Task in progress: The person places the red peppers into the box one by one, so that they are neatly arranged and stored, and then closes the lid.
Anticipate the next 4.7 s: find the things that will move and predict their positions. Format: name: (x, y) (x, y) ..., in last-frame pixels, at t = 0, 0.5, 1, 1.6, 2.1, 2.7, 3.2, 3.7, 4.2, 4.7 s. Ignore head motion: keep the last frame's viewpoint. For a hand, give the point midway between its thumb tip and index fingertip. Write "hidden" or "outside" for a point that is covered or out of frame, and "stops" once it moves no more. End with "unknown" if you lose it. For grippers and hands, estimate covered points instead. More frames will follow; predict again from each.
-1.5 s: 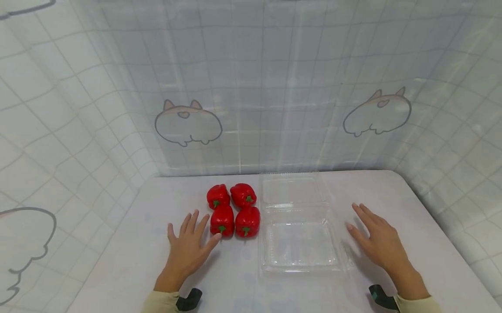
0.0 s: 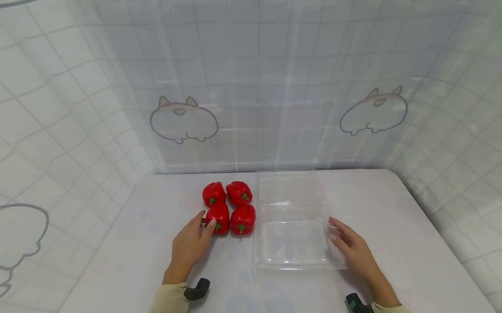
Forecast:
left hand: (201, 219) (204, 218) (206, 220) (208, 219) (205, 220) (202, 219) (210, 219) (211, 219) (213, 220) (209, 216)

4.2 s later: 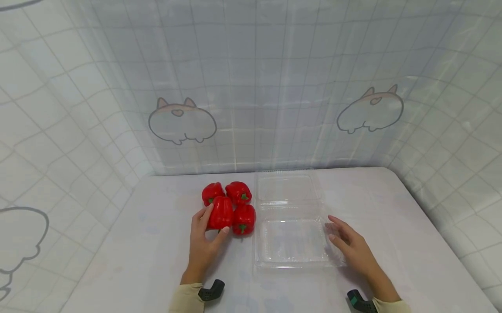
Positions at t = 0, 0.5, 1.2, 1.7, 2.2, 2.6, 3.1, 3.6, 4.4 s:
red bell pepper: (220, 213) (217, 210) (223, 202) (231, 205) (239, 203) (247, 204) (254, 205) (257, 206) (266, 207)
left hand: (213, 220) (209, 216) (215, 205) (222, 207) (230, 206) (238, 207) (246, 208) (249, 208) (259, 211)

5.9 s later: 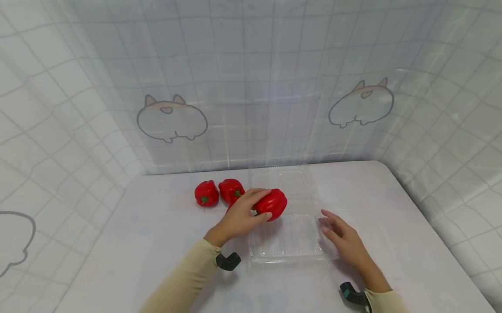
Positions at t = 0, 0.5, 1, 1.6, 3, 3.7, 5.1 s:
red bell pepper: (271, 204) (274, 209) (276, 213) (275, 216) stops
left hand: (264, 206) (266, 211) (269, 216) (267, 218) (267, 221) (243, 210) (224, 209)

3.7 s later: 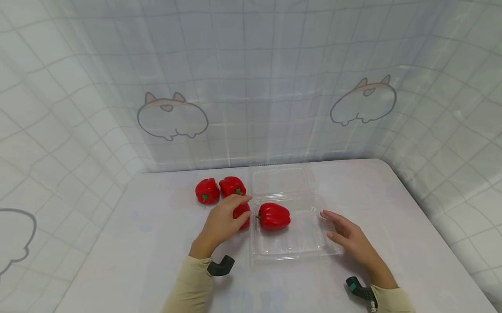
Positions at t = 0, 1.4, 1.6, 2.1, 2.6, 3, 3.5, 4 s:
red bell pepper: (242, 215) (242, 215) (237, 217) (234, 221) (232, 224) (231, 228) (237, 227) (236, 229)
left hand: (244, 209) (225, 207) (227, 208) (229, 211) (229, 211) (229, 210) (231, 213) (234, 217)

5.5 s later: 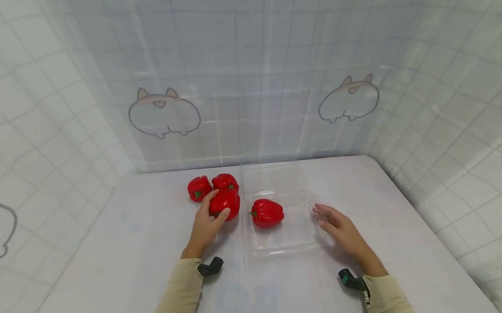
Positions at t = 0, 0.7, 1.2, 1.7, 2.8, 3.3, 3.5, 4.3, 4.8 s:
red bell pepper: (225, 204) (226, 200) (224, 199) (226, 198) (254, 188) (274, 191) (279, 191) (297, 200) (299, 200)
left hand: (217, 203) (218, 202) (215, 200) (218, 199) (248, 185) (268, 188) (274, 188) (292, 199) (293, 200)

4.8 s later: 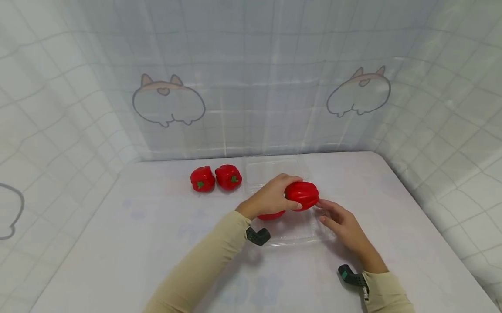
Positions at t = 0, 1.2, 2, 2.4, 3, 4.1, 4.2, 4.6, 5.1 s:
left hand: (296, 195) (300, 204) (296, 204) (295, 203) (263, 184) (199, 167) (198, 167) (199, 171) (196, 172)

